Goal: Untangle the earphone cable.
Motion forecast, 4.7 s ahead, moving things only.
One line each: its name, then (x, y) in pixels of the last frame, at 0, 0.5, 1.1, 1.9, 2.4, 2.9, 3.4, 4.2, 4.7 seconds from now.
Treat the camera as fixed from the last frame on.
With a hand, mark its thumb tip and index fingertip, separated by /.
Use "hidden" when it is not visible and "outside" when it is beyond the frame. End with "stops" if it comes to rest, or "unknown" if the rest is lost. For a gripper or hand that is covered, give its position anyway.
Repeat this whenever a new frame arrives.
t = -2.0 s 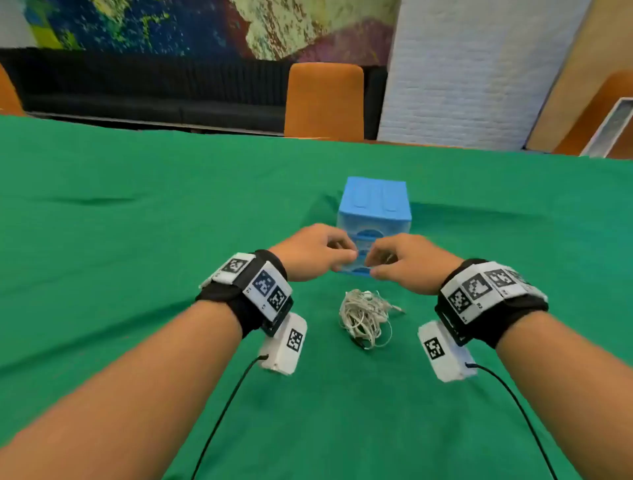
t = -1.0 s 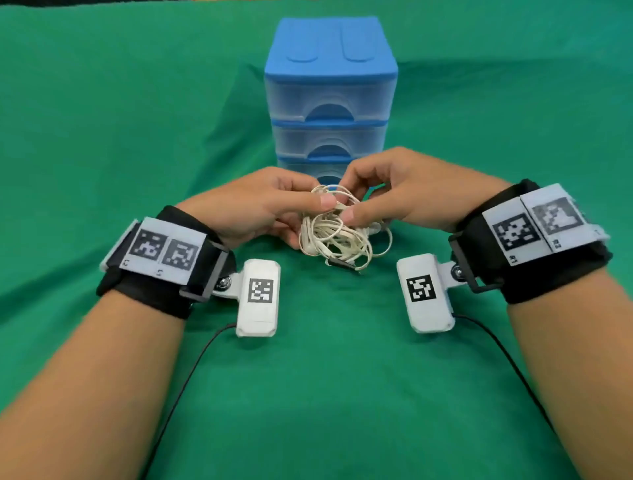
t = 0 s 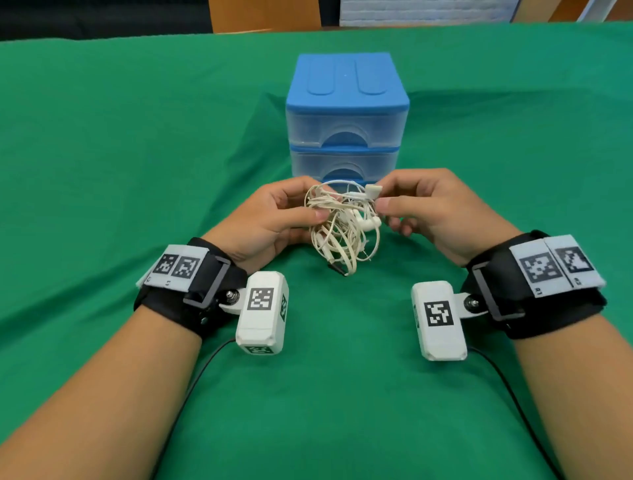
tangled white earphones: (343, 224) (347, 233) (345, 236) (350, 239) (363, 229) (345, 215) (351, 213) (354, 221) (362, 225)
left hand: (326, 216)/(333, 200) (330, 219)/(343, 198) (344, 232)/(323, 201) (348, 224)/(345, 222) (321, 164)/(318, 166) (302, 145)/(298, 145) (285, 132)/(297, 120) (345, 196)/(337, 200) (355, 237)/(338, 220)
right hand: (377, 206)/(373, 205) (386, 198)/(380, 188) (375, 213)/(380, 210) (353, 219)/(356, 195) (380, 216)/(379, 202) (367, 210)/(367, 189) (357, 201)/(362, 208) (366, 186)/(372, 170) (357, 200)/(366, 183)

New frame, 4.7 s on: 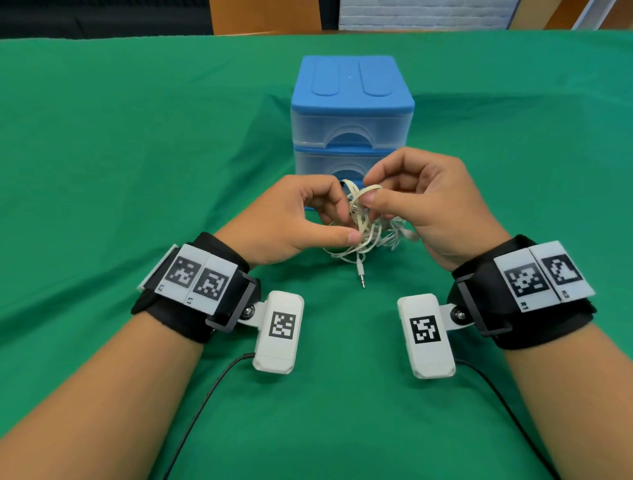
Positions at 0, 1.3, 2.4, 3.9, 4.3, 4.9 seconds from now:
tangled white earphones: (367, 226) (372, 212) (368, 219) (350, 226) (337, 220) (341, 219)
left hand: (360, 238)/(342, 221) (347, 211)/(349, 202) (336, 178)/(341, 194) (331, 197)/(327, 208) (323, 184)/(320, 195) (333, 186)/(332, 187)
right hand: (361, 200)/(370, 184) (405, 160)/(407, 161) (434, 127)/(430, 140) (439, 129)/(452, 111) (431, 141)/(447, 123) (371, 192)/(369, 193)

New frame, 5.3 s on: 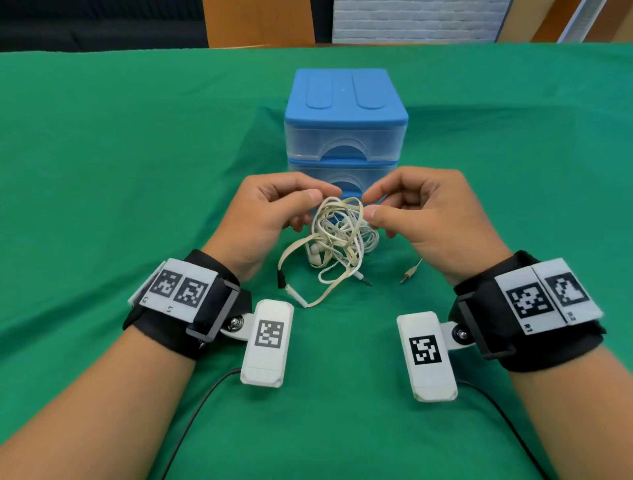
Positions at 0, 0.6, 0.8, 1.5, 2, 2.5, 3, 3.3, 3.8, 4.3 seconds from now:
tangled white earphones: (340, 233) (343, 243) (342, 245) (340, 248) (343, 253) (350, 237) (347, 240) (346, 244) stops
left hand: (319, 198)/(334, 191) (337, 216)/(324, 220) (332, 218)/(335, 224) (306, 223)/(339, 198) (341, 234)/(345, 199) (320, 197)/(323, 177) (276, 160)/(275, 176) (337, 179)/(329, 201) (328, 179)/(324, 208) (328, 188)/(320, 194)
right hand: (363, 213)/(367, 206) (367, 212)/(372, 207) (359, 222)/(366, 218) (366, 229)/(362, 217) (354, 217)/(358, 208) (371, 209)/(375, 198) stops

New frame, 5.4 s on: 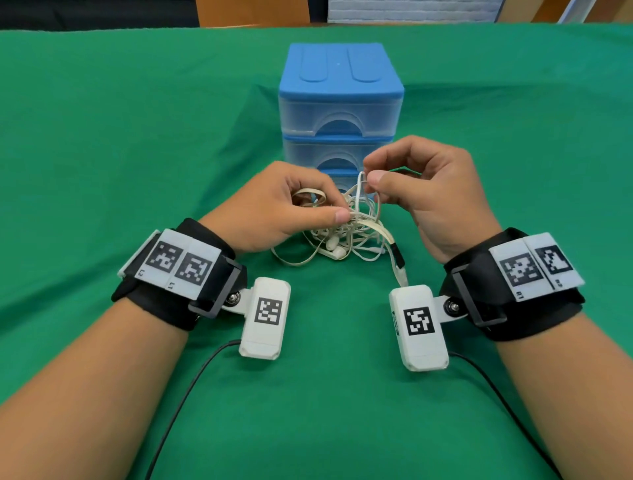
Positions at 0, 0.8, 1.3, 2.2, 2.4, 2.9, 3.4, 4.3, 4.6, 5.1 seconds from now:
left hand: (347, 217)/(343, 216) (327, 187)/(338, 182) (353, 203)/(354, 184) (336, 205)/(340, 205) (333, 191)/(334, 198) (341, 199)/(337, 203) (333, 200)/(342, 207) (312, 151)/(345, 175) (337, 186)/(354, 170) (357, 205)/(365, 181)
right hand: (369, 178)/(370, 164) (357, 231)/(361, 235) (363, 192)/(369, 199) (376, 151)/(383, 124) (399, 127)/(386, 129) (340, 189)/(349, 188) (384, 110)/(392, 113) (426, 122)/(439, 114) (408, 164)/(408, 148) (458, 141)/(440, 156)

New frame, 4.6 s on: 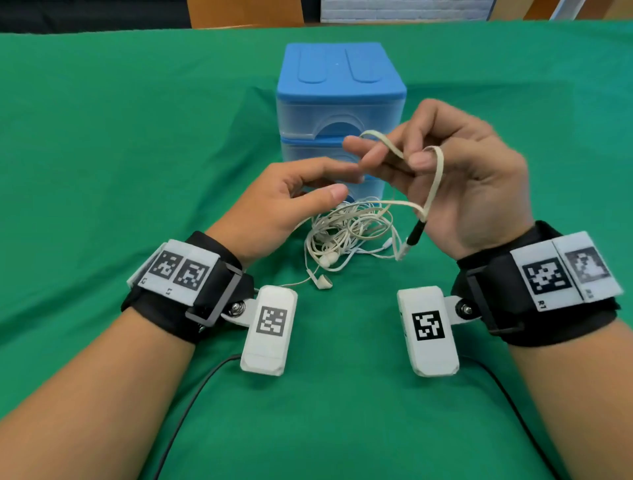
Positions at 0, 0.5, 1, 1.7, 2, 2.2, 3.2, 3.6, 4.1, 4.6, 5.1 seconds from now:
tangled white earphones: (347, 230) (354, 234) (328, 241) (331, 240) (340, 237) (340, 222) (330, 220) (337, 222) (342, 213) (355, 224) (348, 225)
left hand: (339, 190)/(356, 174) (360, 210)/(368, 185) (353, 187)/(366, 204) (350, 193)/(348, 173) (357, 209)/(355, 205) (348, 190)/(351, 189) (343, 178)/(343, 179) (351, 194)/(351, 191) (342, 205)/(349, 178) (355, 213)/(356, 195) (354, 206)/(350, 192)
right hand: (414, 167)/(415, 151) (468, 143)/(450, 160) (362, 152)/(367, 143) (338, 197)/(352, 195) (384, 146)/(385, 129) (426, 126)/(423, 114) (349, 178)/(355, 178) (369, 152)/(373, 161) (377, 148)/(382, 158) (381, 140)/(384, 150) (369, 146)/(372, 156)

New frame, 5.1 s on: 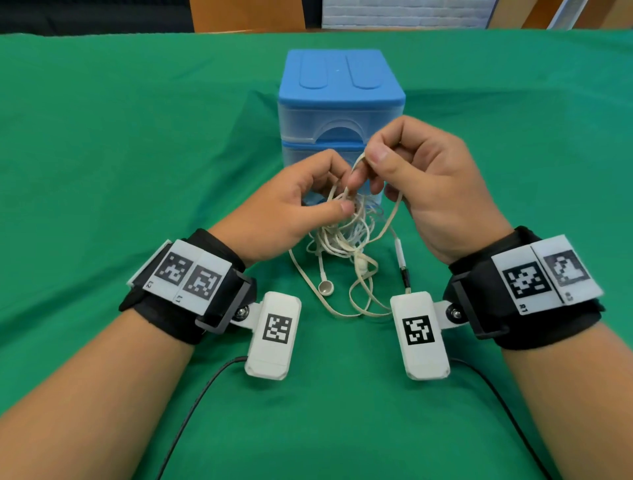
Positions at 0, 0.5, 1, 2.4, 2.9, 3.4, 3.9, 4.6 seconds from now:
tangled white earphones: (347, 228) (334, 221) (336, 233) (313, 212) (316, 208) (318, 217) (313, 221) (317, 218)
left hand: (353, 209)/(349, 196) (344, 215)/(338, 211) (347, 198)/(343, 212) (304, 162)/(286, 175) (312, 182)/(294, 169) (311, 186)/(311, 193) (310, 186)/(310, 192) (315, 182)/(317, 188)
right hand: (369, 151)/(372, 161) (460, 96)/(459, 109) (373, 151)/(376, 162) (402, 156)/(413, 162) (423, 119)/(430, 122) (418, 154)/(423, 113) (350, 255)/(354, 244) (360, 234)/(366, 238)

